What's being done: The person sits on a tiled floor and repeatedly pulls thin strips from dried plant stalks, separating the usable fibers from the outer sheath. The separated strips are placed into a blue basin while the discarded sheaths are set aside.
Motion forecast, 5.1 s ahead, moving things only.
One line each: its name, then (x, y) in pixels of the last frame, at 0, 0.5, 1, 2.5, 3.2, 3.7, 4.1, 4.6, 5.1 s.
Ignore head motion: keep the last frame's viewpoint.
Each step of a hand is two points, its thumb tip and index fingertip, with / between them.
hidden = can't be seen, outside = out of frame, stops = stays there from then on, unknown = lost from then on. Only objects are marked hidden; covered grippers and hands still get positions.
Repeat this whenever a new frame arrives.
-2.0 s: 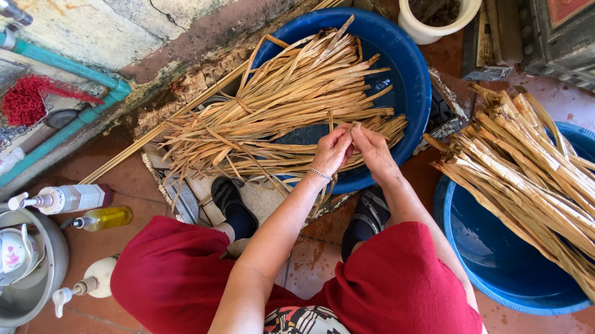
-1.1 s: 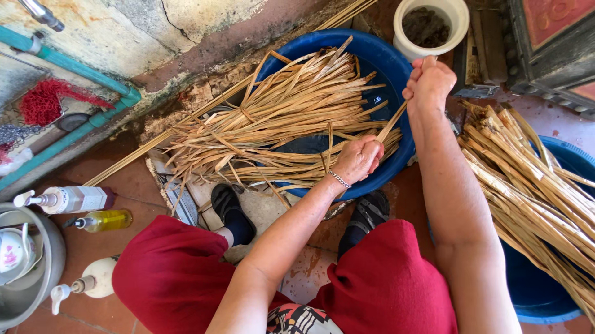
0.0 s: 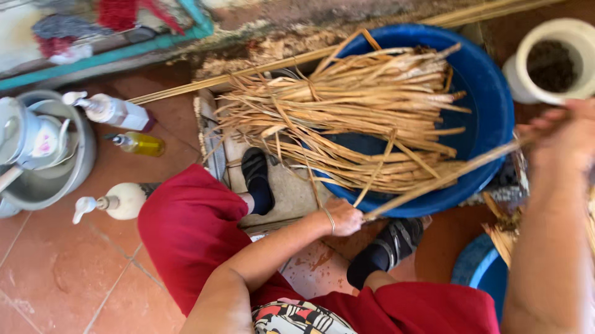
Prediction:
handful of dried plant strips: (446, 179) (435, 185) (427, 178) (496, 184) (523, 208) (460, 193) (440, 168) (430, 148) (430, 149)
left hand: (361, 220)/(359, 220) (396, 161)/(394, 151) (425, 156)/(429, 160) (398, 219)/(391, 230) (387, 154)/(387, 143) (396, 147)/(403, 139) (396, 127)/(418, 104) (398, 138)/(394, 146) (398, 139)/(400, 131)
right hand: (578, 98)/(559, 103) (468, 136)/(454, 139) (441, 136)/(428, 134) outside outside (475, 135)/(471, 123) (432, 164)/(425, 146) (436, 146)/(433, 140) (435, 149)/(430, 147)

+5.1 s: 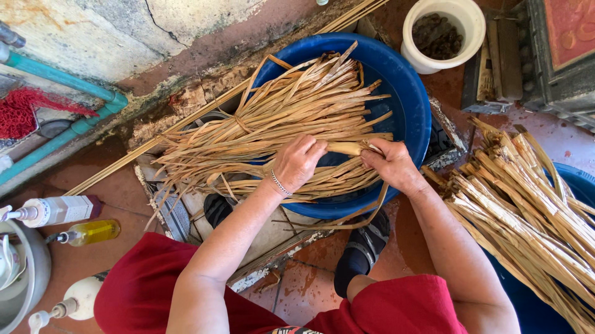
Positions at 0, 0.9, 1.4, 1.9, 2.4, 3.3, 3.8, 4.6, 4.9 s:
handful of dried plant strips: (358, 153) (356, 165) (352, 160) (373, 155) (379, 154) (427, 147) (438, 171) (466, 176) (432, 173)
left hand: (327, 152)/(325, 145) (350, 175)/(351, 155) (348, 158)/(346, 156) (355, 155)/(355, 140) (355, 164)/(358, 168) (377, 196)/(375, 207) (366, 229)/(360, 238) (328, 171)/(328, 168) (319, 144)/(323, 145)
right hand: (362, 151)/(358, 151) (360, 161)/(358, 157) (355, 160)/(353, 158) (386, 122)/(380, 116) (418, 99)/(405, 103) (519, 63)/(503, 67) (562, 77)/(547, 79) (539, 76)/(530, 89) (440, 100)/(426, 110)

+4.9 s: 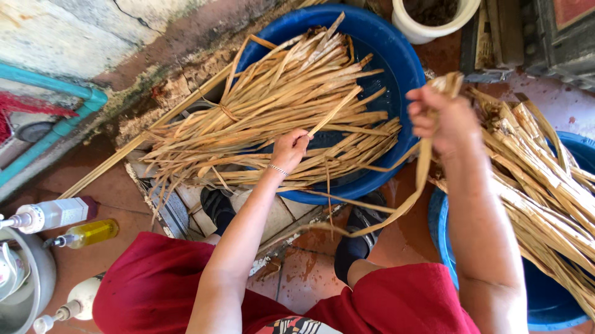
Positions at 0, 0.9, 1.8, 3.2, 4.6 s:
handful of dried plant strips: (423, 162) (389, 131) (422, 153) (376, 134) (350, 136)
left hand: (307, 138)/(312, 139) (377, 139)/(379, 152) (322, 213)/(324, 221) (334, 155)/(336, 150) (304, 102)/(308, 92)
right hand: (427, 85)/(413, 96) (414, 73)/(404, 79) (514, 54)/(506, 58) (407, 84)/(397, 80) (348, 132)/(345, 122)

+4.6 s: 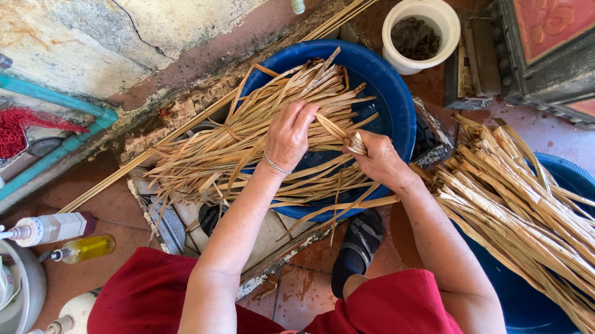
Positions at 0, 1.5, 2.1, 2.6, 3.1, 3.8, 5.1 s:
handful of dried plant strips: (351, 148) (353, 154) (335, 148) (350, 147) (391, 129) (434, 132) (400, 150)
left hand: (309, 117)/(313, 108) (333, 155)/(334, 147) (334, 146)/(336, 138) (341, 153)/(341, 163) (352, 172)/(354, 182) (318, 227)/(321, 240) (333, 156)/(336, 151)
right hand: (350, 146)/(346, 136) (344, 156)/(351, 146) (346, 118)/(342, 113) (375, 104)/(363, 103) (466, 44)/(462, 39) outside (418, 101)/(406, 101)

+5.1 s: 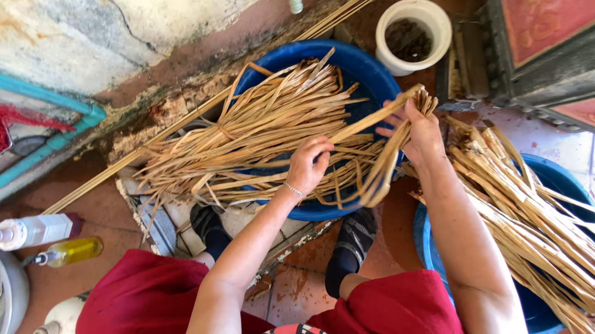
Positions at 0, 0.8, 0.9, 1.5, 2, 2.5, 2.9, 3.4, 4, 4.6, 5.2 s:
handful of dried plant strips: (392, 148) (395, 125) (398, 128) (428, 134) (438, 140) (445, 138) (453, 136) (360, 112) (356, 133) (354, 137) (353, 141)
left hand: (326, 154)/(329, 149) (383, 131)/(380, 141) (386, 146)/(383, 155) (373, 196)/(371, 202) (336, 241)/(329, 247) (294, 174)/(291, 155) (299, 165)/(295, 164) (281, 146)/(276, 135) (287, 134)/(286, 114) (313, 147)/(315, 155) (316, 155)/(316, 160)
right hand: (410, 101)/(398, 100) (422, 81)/(411, 86) (438, 72)/(430, 79) (515, 65)/(506, 65) (553, 65)/(542, 68) unknown

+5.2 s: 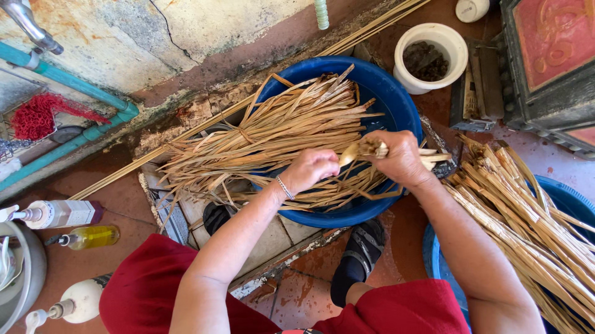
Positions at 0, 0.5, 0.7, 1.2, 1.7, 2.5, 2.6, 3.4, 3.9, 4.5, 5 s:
handful of dried plant strips: (370, 150) (371, 150) (372, 151) (372, 153) (364, 151) (362, 156) (363, 159) (368, 156) (364, 161) (363, 155) (372, 147)
left hand: (333, 161)/(333, 166) (336, 152)/(333, 147) (342, 157)/(339, 159) (354, 167)/(358, 147) (350, 148)/(352, 147) (318, 155)/(319, 136) (313, 150)/(317, 140) (334, 159)/(330, 155) (354, 174)/(354, 148) (350, 147)/(348, 150) (323, 162)/(326, 146)
right hand: (365, 151)/(365, 140) (365, 155)/(362, 144) (364, 155)/(363, 144) (363, 158)/(362, 145) (360, 156)/(360, 148) (363, 165)/(352, 144) (365, 163)/(355, 148) (363, 159)/(360, 149) (364, 165)/(358, 151) (357, 159)/(355, 149) (370, 144)/(363, 123)

